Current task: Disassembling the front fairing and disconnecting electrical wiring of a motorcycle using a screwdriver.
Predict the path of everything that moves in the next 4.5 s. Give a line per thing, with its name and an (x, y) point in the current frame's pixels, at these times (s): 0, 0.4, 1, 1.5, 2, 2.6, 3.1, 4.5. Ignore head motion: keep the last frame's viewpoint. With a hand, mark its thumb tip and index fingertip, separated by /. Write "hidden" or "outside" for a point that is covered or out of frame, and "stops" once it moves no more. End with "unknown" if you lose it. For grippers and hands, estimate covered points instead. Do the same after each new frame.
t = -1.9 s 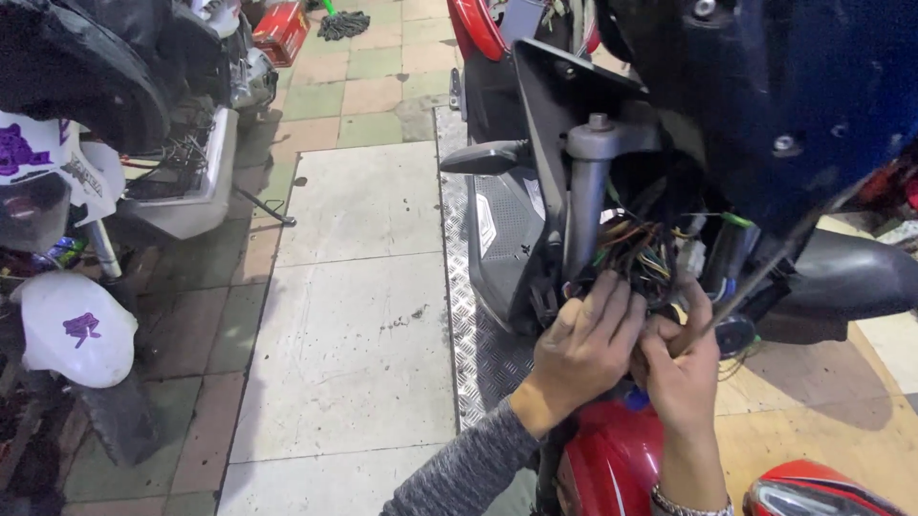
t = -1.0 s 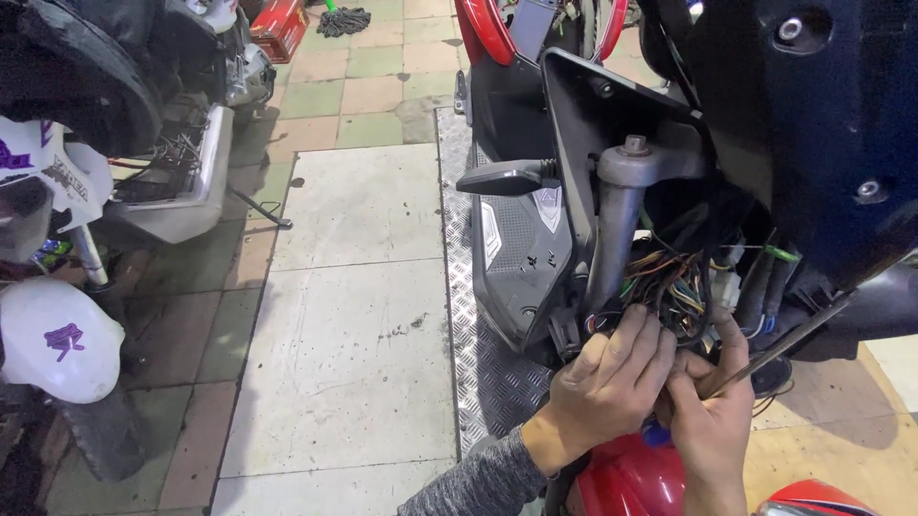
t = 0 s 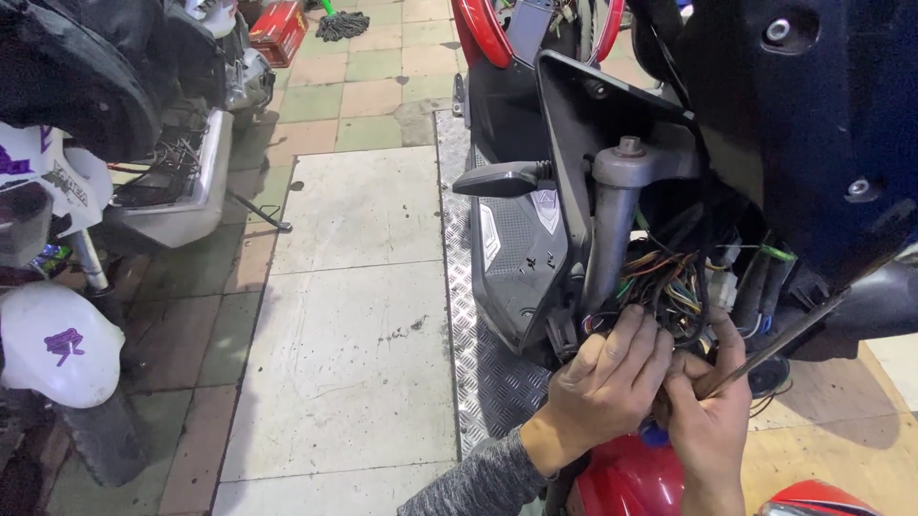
blue-handled screwdriver: (729, 380) (732, 377) (728, 378) (726, 375) (728, 339) (763, 426) outside outside
motorcycle handlebar with speedometer: hidden hidden hidden hidden hidden (809, 74) (809, 74) outside
left hand: (661, 359)/(666, 333) (659, 363)/(666, 333) (663, 359)/(665, 334) (663, 364)/(666, 338) (665, 350)/(670, 326) (675, 408)/(680, 343) (649, 115)/(653, 95) outside
right hand: (668, 359)/(710, 306) (667, 361)/(711, 306) (668, 360)/(711, 307) (667, 358)/(715, 300) (662, 347)/(705, 298) (756, 454)/(751, 440) outside outside

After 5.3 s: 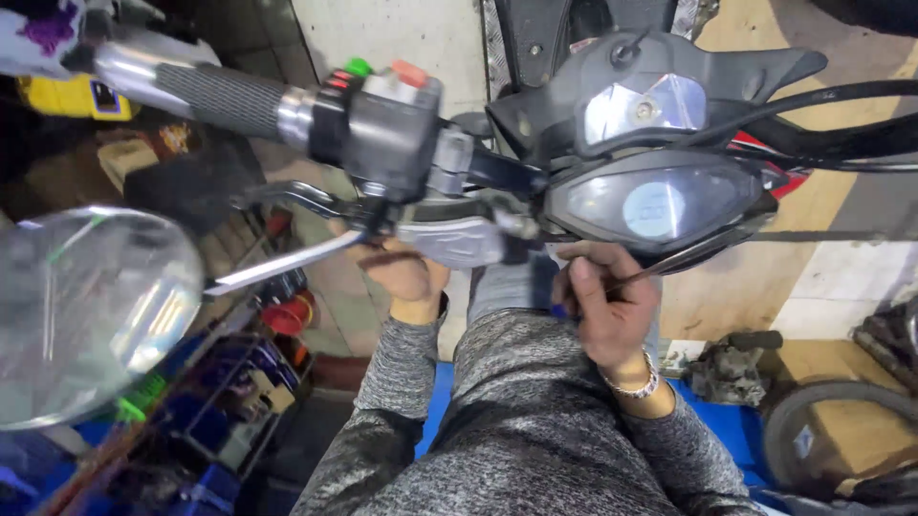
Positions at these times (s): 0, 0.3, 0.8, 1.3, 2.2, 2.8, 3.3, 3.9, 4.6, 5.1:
blue-handled screwdriver: (620, 284) (620, 283) (600, 278) (627, 281) (767, 301) (646, 365) (619, 415) (625, 264) (594, 205) (600, 207)
motorcycle handlebar with speedometer: (653, 186) (668, 185) (659, 172) (651, 173) (613, 165) hidden hidden hidden hidden hidden
left hand: (367, 210)/(398, 198) (419, 218)/(421, 207) (512, 180)/(501, 171) (511, 182)/(507, 181) (639, 287)/(622, 264) (583, 362)/(577, 337) (549, 372)/(540, 358) (602, 254)/(593, 245) (584, 203)/(579, 201) (581, 208)/(577, 205)
right hand: (581, 260)/(565, 253) (573, 291)/(565, 283) (596, 292)/(585, 273) (607, 297)/(597, 283) (736, 310)/(734, 299) (613, 376)/(612, 350) (590, 419)/(589, 396) (611, 270)/(611, 256) (583, 208)/(588, 200) (583, 213)/(589, 204)

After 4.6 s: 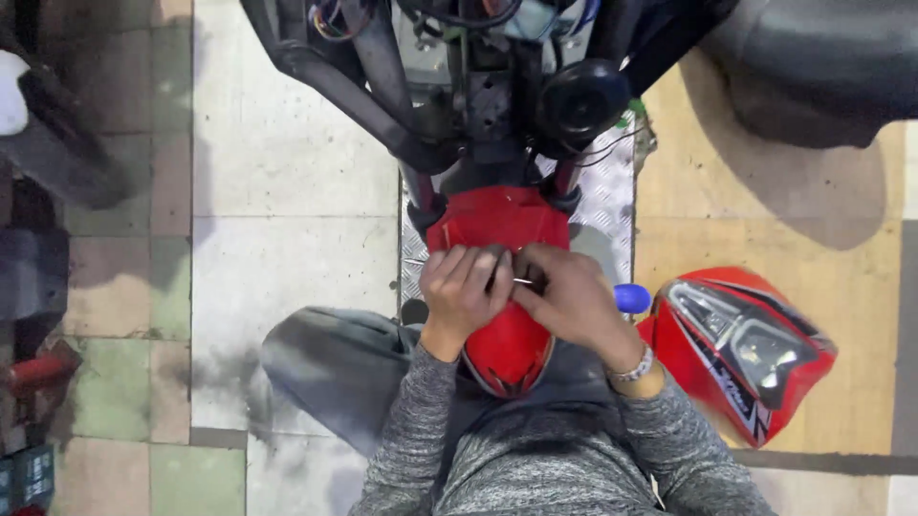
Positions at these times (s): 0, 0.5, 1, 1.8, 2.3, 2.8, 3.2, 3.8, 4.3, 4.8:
blue-handled screwdriver: (534, 282) (547, 279) (542, 277) (536, 276) (572, 268) (570, 261) (638, 229) (643, 69) (705, 24) (707, 13)
multicolored wiring bundle with connectors: (480, 11) (480, 11) (480, 11) (480, 11) (480, 11) (480, 11) (480, 11) (480, 11) outside outside
black sheathed cable: (470, 23) (470, 23) (470, 23) (470, 23) (461, 9) (271, 36) outside outside outside (476, 15)
left hand: (510, 255)/(501, 254) (504, 262)/(496, 264) (509, 263)/(503, 263) (508, 254)/(499, 260) (473, 12)/outside outside outside (321, 7)/outside (375, 46)/(376, 3) (464, 100)/(453, 39)
right hand: (513, 290)/(521, 272) (511, 290)/(522, 273) (515, 290)/(533, 272) (508, 281)/(533, 272) (543, 244)/(554, 269) (533, 241)/(549, 267) (576, 195)/(582, 194) (553, 71)/(489, 48) outside outside

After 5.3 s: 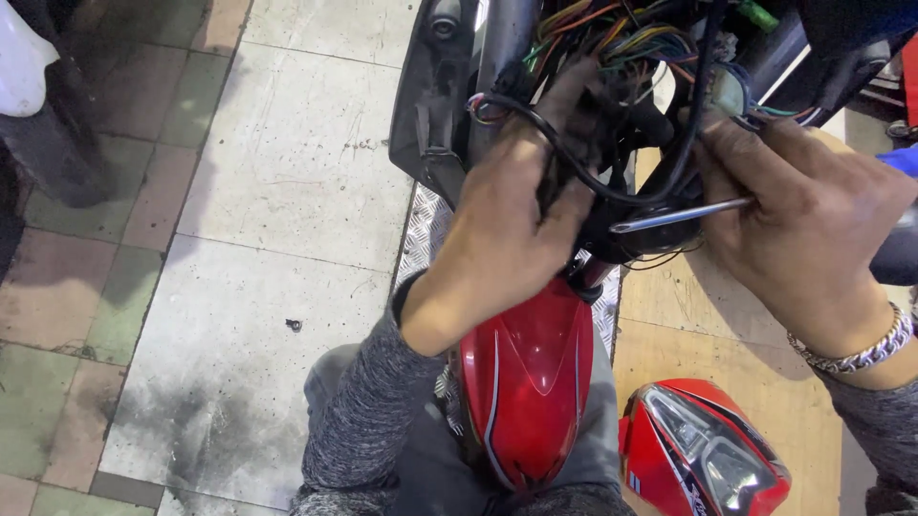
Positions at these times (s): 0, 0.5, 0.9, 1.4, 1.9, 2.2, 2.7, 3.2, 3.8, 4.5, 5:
blue-handled screwdriver: (775, 196) (772, 191) (761, 182) (759, 181) (757, 181) (754, 183) (754, 185) (751, 186) (753, 187) (818, 173) (803, 85)
multicolored wiring bundle with connectors: (620, 50) (629, 68) (618, 64) (630, 76) (637, 78) (634, 71) (637, 70) (630, 68) (634, 74) (624, 78) (633, 67)
left hand: (585, 189)/(580, 61) (640, 227)/(665, 141) (625, 217)/(608, 205) (536, 196)/(555, 158) (527, 201)/(551, 167) (536, 173)/(555, 146) (552, 145)/(540, 121) (503, 203)/(538, 126) (560, 181)/(560, 164) (537, 161)/(532, 126) (634, 138)/(608, 50)
right hand: (709, 132)/(706, 119) (681, 172)/(707, 177) (673, 121)/(713, 163) (671, 124)/(695, 134) (696, 132)/(695, 131) (686, 130)/(690, 125) (672, 133)/(692, 124) (667, 131)/(690, 127) (668, 131)/(690, 128) (732, 127)/(748, 121) (717, 48)/(798, 129)

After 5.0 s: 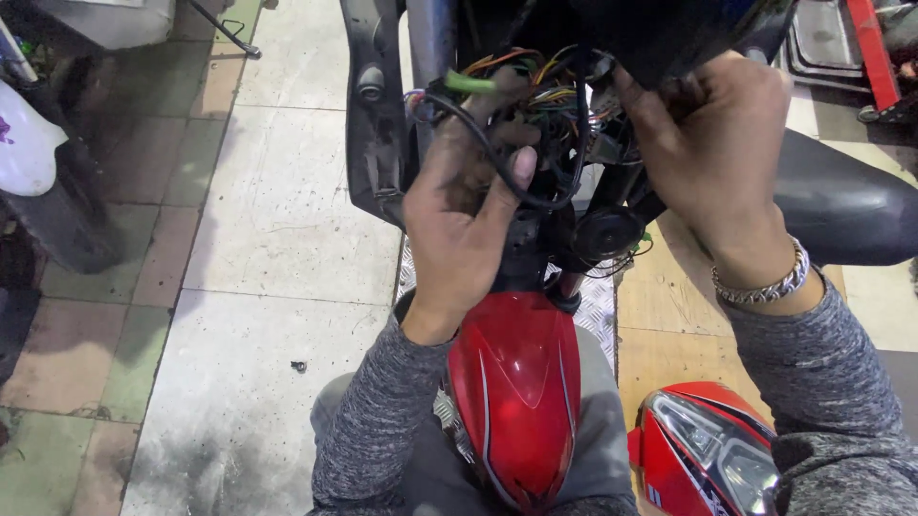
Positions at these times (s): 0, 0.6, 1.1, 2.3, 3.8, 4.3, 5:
blue-handled screwdriver: (691, 95) (654, 177) (645, 177) (646, 179) (774, 279) (692, 191) (719, 156)
left hand: (528, 157)/(499, 89) (515, 170)/(522, 147) (537, 172)/(526, 144) (525, 170)/(513, 147) (708, 352)/(662, 351) (528, 179)/(519, 135) (525, 168)/(522, 109)
right hand: (619, 71)/(693, 133) (566, 184)/(572, 169) (568, 173)/(575, 156) (574, 171)/(575, 152) (707, 256)/(645, 259) (667, 134)/(652, 111) (620, 136)/(630, 121)

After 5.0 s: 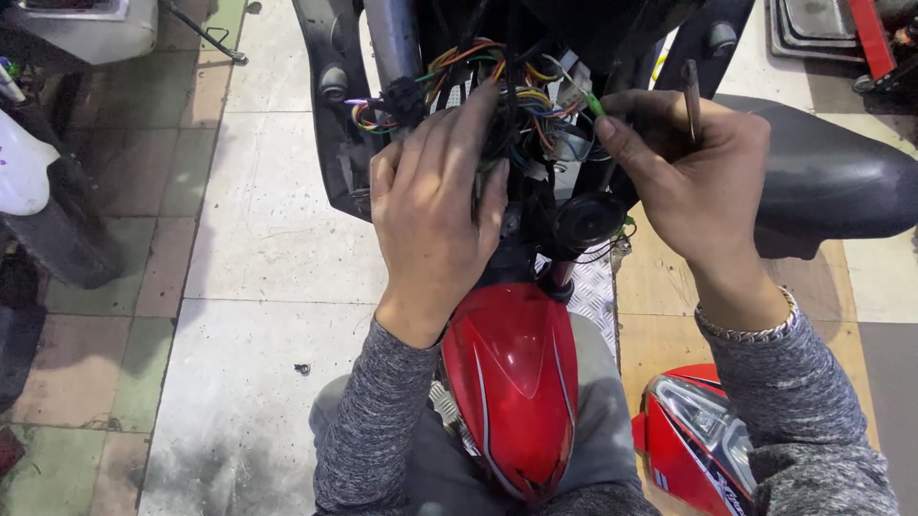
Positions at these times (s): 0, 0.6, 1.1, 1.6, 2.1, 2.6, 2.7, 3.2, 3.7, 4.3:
blue-handled screwdriver: (697, 136) (670, 140) (646, 184) (726, 312) outside outside outside outside outside outside
left hand: (500, 159)/(492, 99) (497, 179)/(507, 147) (488, 163)/(494, 156) (537, 160)/(505, 178) (425, 221)/(411, 212) (498, 157)/(475, 196) (508, 152)/(481, 188) (497, 155)/(480, 168) (447, 132)/(433, 94) (376, 126)/(335, 76)
right hand: (597, 121)/(606, 105) (584, 130)/(590, 120) (624, 162)/(606, 195) (708, 257)/(658, 295) outside outside outside outside (693, 511)/outside (680, 507)/outside

